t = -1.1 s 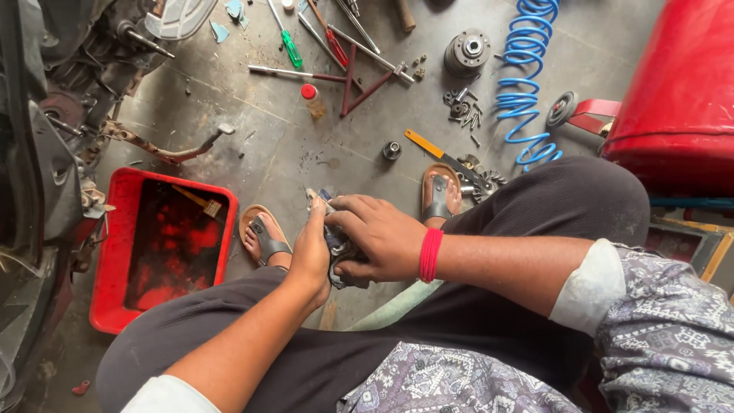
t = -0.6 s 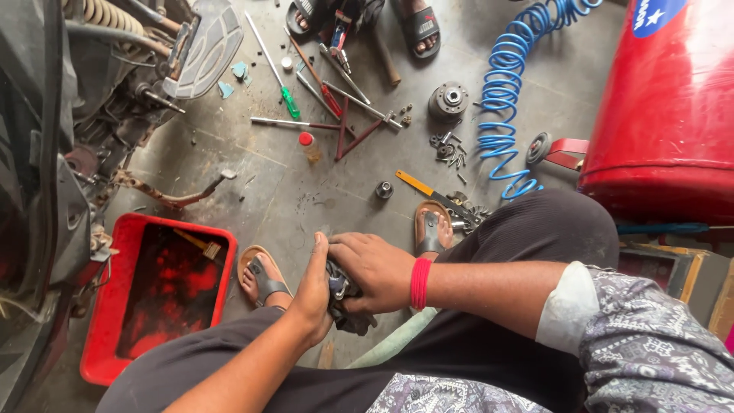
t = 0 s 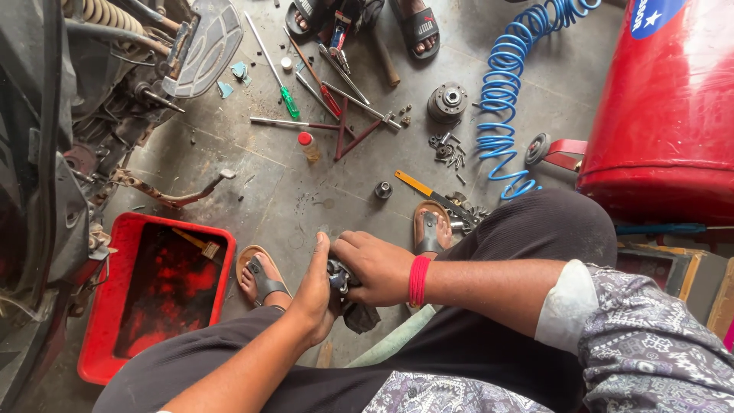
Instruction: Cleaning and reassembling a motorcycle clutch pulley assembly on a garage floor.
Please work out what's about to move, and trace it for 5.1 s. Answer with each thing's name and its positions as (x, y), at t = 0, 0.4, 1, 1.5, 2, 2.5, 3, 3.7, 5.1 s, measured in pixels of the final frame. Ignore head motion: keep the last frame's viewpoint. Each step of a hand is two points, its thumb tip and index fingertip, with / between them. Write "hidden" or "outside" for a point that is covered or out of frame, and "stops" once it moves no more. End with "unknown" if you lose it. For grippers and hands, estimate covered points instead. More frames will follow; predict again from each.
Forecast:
dirty grey cloth rag: (347, 294) (346, 292) (348, 292) (349, 294) (345, 265) (312, 296) (338, 281) (337, 338) (337, 338)
left hand: (316, 237)/(358, 250) (316, 237)/(356, 248) (320, 238)/(356, 248) (325, 238)/(367, 250) (287, 224)/(348, 235) (251, 219)/(317, 221) (275, 210)/(335, 211) (200, 197)/(250, 138) (352, 252)/(372, 265)
right hand: (349, 293)/(326, 251) (351, 298)/(324, 248) (345, 308)/(326, 252) (353, 291)/(330, 253) (340, 275)/(332, 231) (333, 333)/(298, 289) (355, 286)/(335, 275) (309, 221)/(296, 185) (335, 245)/(345, 250)

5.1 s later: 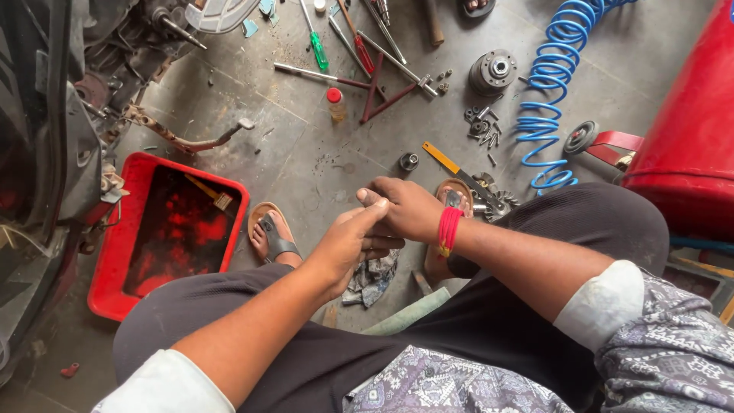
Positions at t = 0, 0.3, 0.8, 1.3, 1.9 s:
left hand: (380, 202)/(397, 218) (381, 207)/(393, 222) (396, 229)/(405, 237) (386, 235)/(393, 237) (385, 261)/(390, 244)
right hand: (361, 192)/(368, 199) (363, 189)/(369, 205) (355, 198)/(368, 213) (349, 208)/(355, 221) (347, 211)/(351, 226)

